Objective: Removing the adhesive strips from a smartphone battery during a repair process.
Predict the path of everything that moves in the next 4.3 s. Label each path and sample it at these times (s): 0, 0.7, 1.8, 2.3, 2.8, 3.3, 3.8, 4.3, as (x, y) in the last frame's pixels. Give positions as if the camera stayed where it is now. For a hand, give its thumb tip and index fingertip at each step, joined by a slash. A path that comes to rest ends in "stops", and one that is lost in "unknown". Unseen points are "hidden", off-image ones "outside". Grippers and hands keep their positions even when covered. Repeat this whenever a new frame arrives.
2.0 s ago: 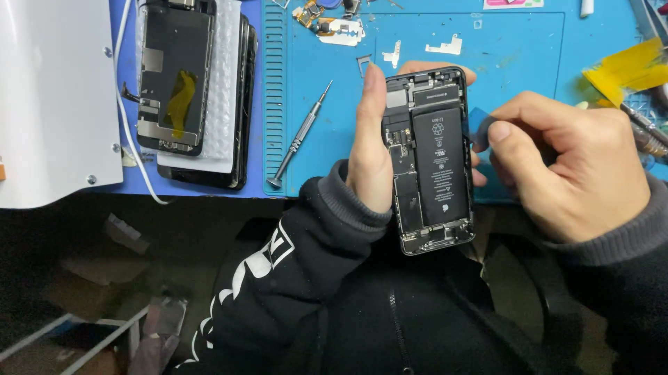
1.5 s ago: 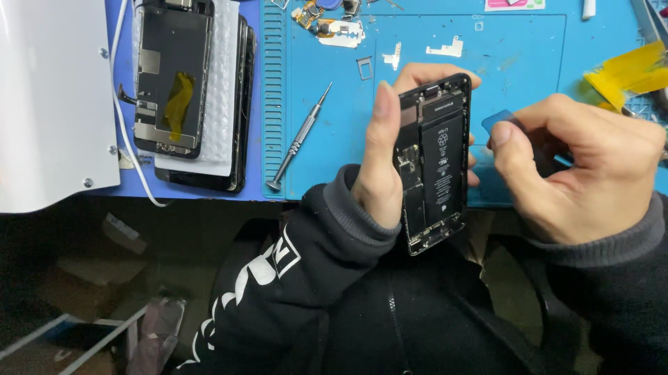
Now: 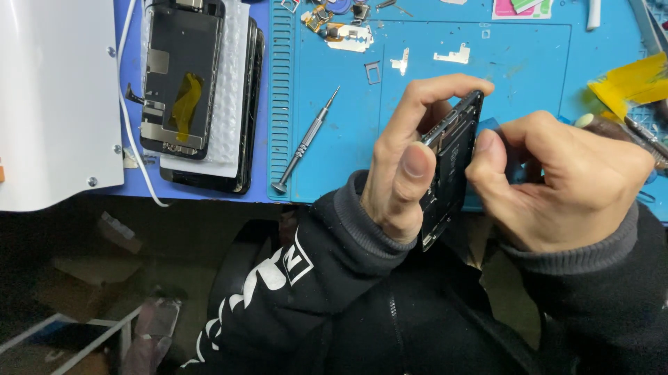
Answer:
opened black smartphone with exposed battery: (450, 170) (449, 171) (448, 171) (450, 167) (454, 148) (454, 146) (450, 144) (448, 148)
thin blue plastic pry card: (497, 133) (499, 132) (516, 139) (524, 139) (527, 134) (514, 150) (508, 158) (509, 149)
left hand: (418, 160)/(471, 98) (418, 165)/(473, 99) (402, 148)/(477, 98) (397, 163)/(476, 94) (397, 165)/(480, 71) (396, 153)/(481, 69) (393, 120)/(475, 67) (392, 120)/(471, 71)
right hand: (484, 134)/(505, 144) (486, 138)/(504, 142) (486, 127)/(493, 131) (487, 126)/(493, 127) (491, 104)/(496, 109) (484, 125)/(493, 133) (477, 123)/(486, 130) (479, 111)/(484, 121)

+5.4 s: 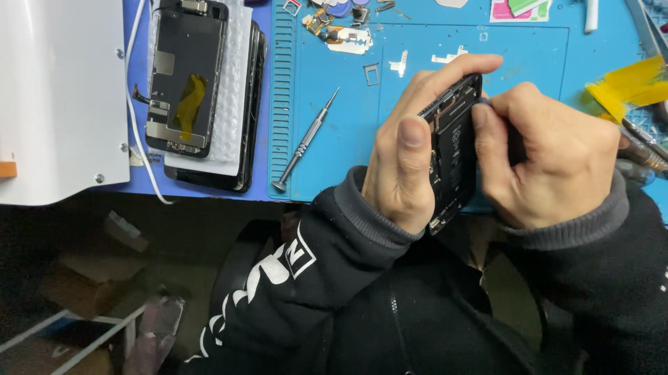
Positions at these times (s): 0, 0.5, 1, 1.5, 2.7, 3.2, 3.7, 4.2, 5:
thin blue plastic pry card: (512, 140) (514, 139) (523, 134) (528, 137) (510, 126) (517, 137) (511, 140) (512, 144) (514, 147)
left hand: (406, 120)/(476, 76) (403, 122)/(478, 74) (405, 126)/(482, 79) (404, 134)/(482, 82) (401, 127)/(482, 84) (404, 120)/(479, 77) (408, 114)/(475, 81) (409, 125)/(477, 84) (409, 127)/(481, 87)
right hand: (482, 105)/(493, 114) (483, 112)/(492, 124) (485, 110)/(497, 116) (488, 119)/(499, 125) (475, 130)/(506, 109) (491, 112)/(499, 117) (484, 106)/(491, 119) (487, 114)/(496, 128) (483, 126)/(493, 134)

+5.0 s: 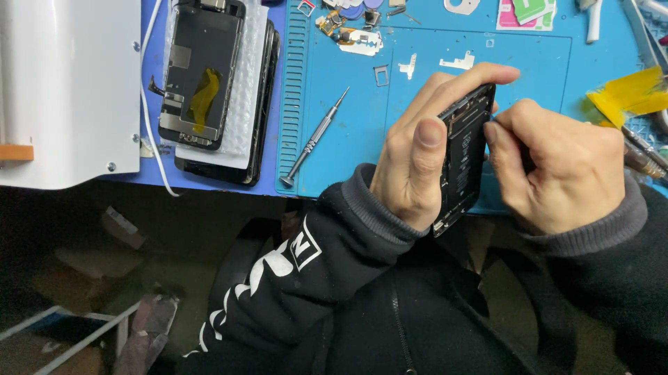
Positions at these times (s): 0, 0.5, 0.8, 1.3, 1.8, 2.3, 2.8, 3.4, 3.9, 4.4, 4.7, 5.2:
opened black smartphone with exposed battery: (463, 159) (465, 159) (463, 154) (464, 156) (461, 164) (469, 154) (473, 166) (483, 171) (484, 168) (446, 156) stops
thin blue plastic pry card: (522, 149) (520, 162) (517, 172) (518, 171) hidden hidden hidden hidden hidden (489, 118) (516, 130) (520, 130)
left hand: (426, 122)/(493, 88) (428, 121)/(495, 87) (423, 116)/(495, 81) (425, 109)/(493, 86) (427, 97)/(493, 72) (426, 67)/(502, 51) (437, 81)/(509, 62) (454, 89)/(522, 64) (458, 92)/(521, 69) (393, 73)/(475, 64) (391, 74)/(475, 73) (375, 66)/(482, 73)
right hand: (491, 127)/(501, 135) (489, 136)/(503, 144) (485, 151)/(500, 162) (490, 133)/(497, 147) (480, 135)/(495, 152) (484, 121)/(500, 134) (486, 123)/(503, 138) (493, 121)/(507, 136) (494, 121)/(510, 132) (480, 131)/(499, 122) (489, 123)/(498, 118) (496, 125)/(499, 128)

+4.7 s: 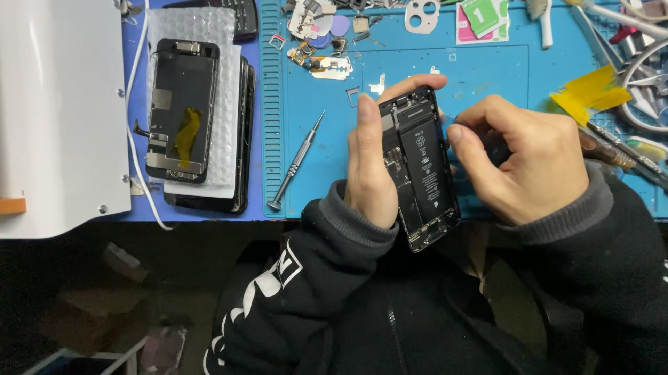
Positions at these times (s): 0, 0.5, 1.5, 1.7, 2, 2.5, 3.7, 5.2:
thin blue plastic pry card: (481, 138) (484, 138) (485, 144) (479, 146) (477, 150) (472, 148) (473, 158) (453, 124)
left hand: (355, 98)/(434, 90) (341, 91)/(440, 89) (382, 100)/(448, 96) (379, 100)/(447, 94) (379, 101)/(445, 97) (383, 101)/(443, 98) (385, 98)/(447, 106) (349, 80)/(442, 94)
right hand: (455, 133)/(464, 128) (462, 135)/(466, 137) (454, 121)/(464, 134) (452, 126)/(462, 132) (448, 130)/(456, 136) (446, 125)/(454, 141) (445, 141)/(453, 150) (457, 124)/(458, 147)

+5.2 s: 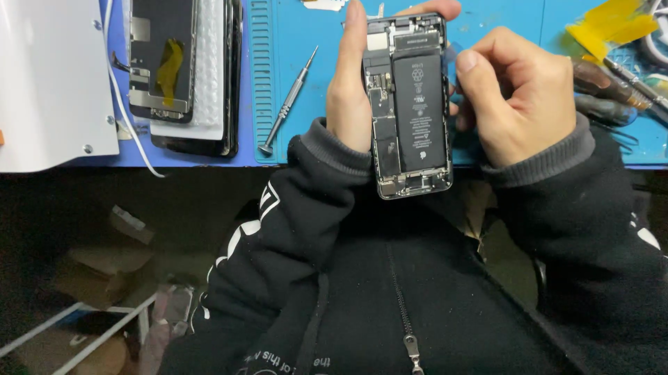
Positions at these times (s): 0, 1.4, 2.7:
opened black smartphone with exposed battery: (409, 106) (413, 109) (381, 93)
thin blue plastic pry card: (457, 58) (471, 77) (469, 147)
left hand: (342, 7)/(445, 21) (349, 25)/(434, 36) (281, 36)/(380, 29)
right hand: (462, 56)/(463, 86) (450, 71)/(463, 79) (473, 116)/(473, 107)

